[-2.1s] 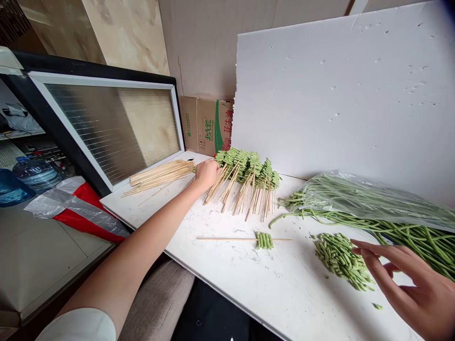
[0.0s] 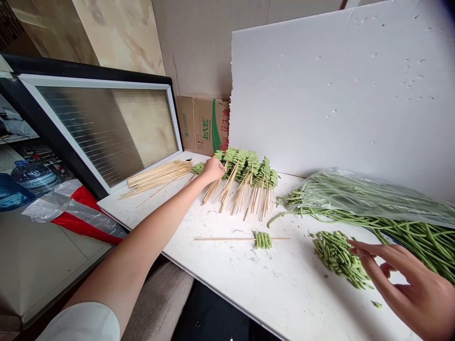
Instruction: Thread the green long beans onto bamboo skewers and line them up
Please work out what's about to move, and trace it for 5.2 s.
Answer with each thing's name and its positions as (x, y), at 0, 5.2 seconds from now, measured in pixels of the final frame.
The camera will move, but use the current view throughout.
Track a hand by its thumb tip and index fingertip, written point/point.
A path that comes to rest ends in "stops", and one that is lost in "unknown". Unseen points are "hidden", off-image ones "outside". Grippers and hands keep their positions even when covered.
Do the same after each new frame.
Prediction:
bamboo skewer threaded with green bean pieces: (198, 170) (193, 158)
left hand: (222, 173)/(224, 175) (193, 171)/(190, 172)

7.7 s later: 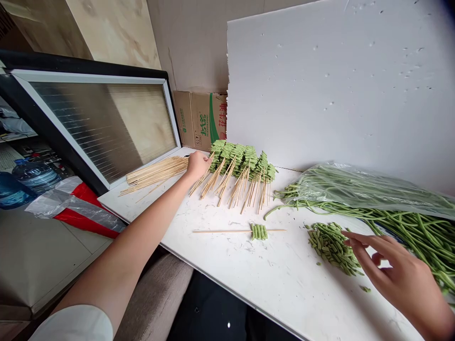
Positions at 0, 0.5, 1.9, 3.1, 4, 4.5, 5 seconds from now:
left hand: (213, 159)/(210, 167) (211, 158)/(209, 166) (213, 161)/(210, 162) (223, 170)/(218, 169) (220, 167)/(217, 164) (221, 164)/(218, 162) (220, 157)/(218, 161)

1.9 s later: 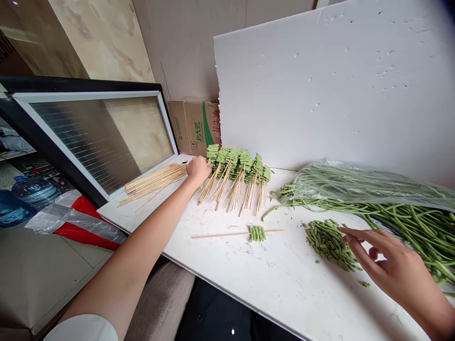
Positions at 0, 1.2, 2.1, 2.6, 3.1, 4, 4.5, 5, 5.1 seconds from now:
left hand: (208, 166)/(206, 168) (219, 175)/(214, 174) (216, 172)/(213, 169) (217, 169)/(214, 167) (215, 162)/(214, 166) (216, 163)/(215, 166) (217, 165)/(214, 165) (219, 166)/(214, 171) (219, 169)/(215, 171)

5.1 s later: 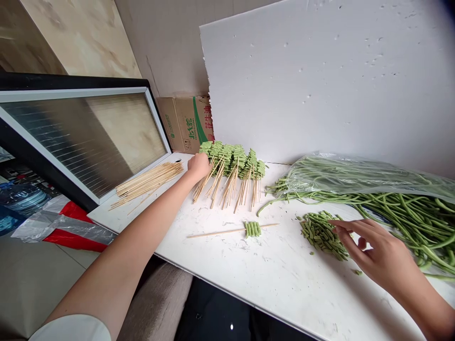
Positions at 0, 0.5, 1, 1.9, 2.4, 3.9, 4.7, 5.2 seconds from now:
right hand: (337, 233)/(330, 224) (337, 233)/(330, 225) (337, 233)/(329, 223) (337, 231)/(329, 226) (339, 232)/(329, 223) (342, 232)/(330, 224) (277, 213)/(277, 226) (235, 177)/(239, 181)

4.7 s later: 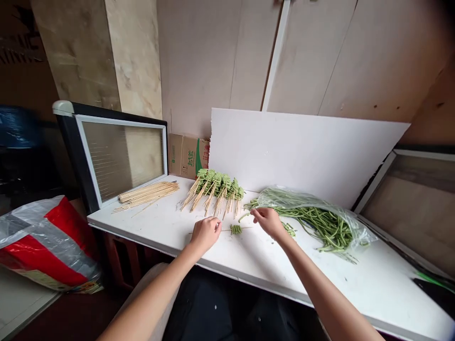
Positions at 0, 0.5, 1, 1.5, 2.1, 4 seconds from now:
left hand: (219, 223)/(221, 226) (210, 224)/(214, 226) stops
right hand: (252, 209)/(252, 219) (224, 192)/(227, 195) (225, 190)/(227, 193) (227, 189)/(230, 192) (226, 190)/(229, 194) (230, 189)/(229, 186)

